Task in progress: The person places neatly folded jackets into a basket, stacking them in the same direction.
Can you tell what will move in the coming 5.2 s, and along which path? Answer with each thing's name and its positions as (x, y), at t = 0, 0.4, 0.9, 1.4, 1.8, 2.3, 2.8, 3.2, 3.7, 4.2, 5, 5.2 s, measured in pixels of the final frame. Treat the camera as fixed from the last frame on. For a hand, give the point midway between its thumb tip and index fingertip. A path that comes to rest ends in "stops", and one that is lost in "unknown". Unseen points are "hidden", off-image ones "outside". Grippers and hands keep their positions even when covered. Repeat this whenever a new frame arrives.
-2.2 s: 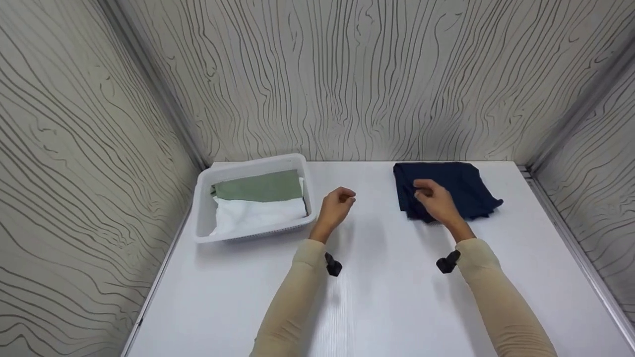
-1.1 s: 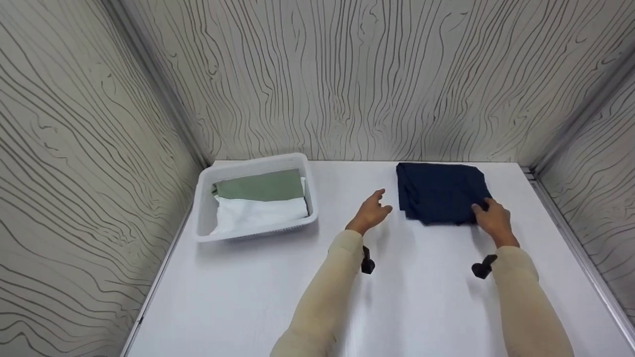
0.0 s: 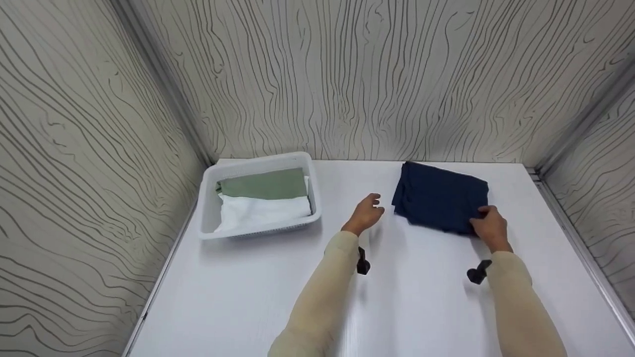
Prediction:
folded navy blue jacket: (440, 197) (427, 201) (409, 207) (400, 214) (393, 221) (391, 228) (389, 229) (391, 226) (388, 222) (386, 216) (383, 205) (381, 201)
left hand: (389, 210) (379, 212) (370, 212) (369, 213) (366, 218) (367, 224) (365, 227) (366, 222) (361, 211) (368, 209) (363, 199) (361, 196)
right hand: (485, 223) (472, 222) (457, 222) (447, 218) (438, 223) (430, 230) (426, 229) (429, 225) (427, 212) (420, 212) unknown

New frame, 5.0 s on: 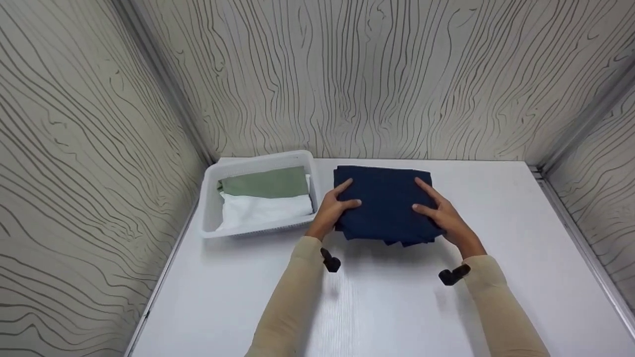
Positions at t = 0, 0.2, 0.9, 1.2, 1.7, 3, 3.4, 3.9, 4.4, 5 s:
folded navy blue jacket: (385, 203) (383, 200) (365, 194) (354, 193) (330, 191) (293, 195) (282, 191) (275, 186) (272, 184) (269, 189)
left hand: (364, 198) (362, 194) (343, 189) (332, 189) (308, 189) (273, 200) (262, 197) (256, 193) (252, 190) (252, 197)

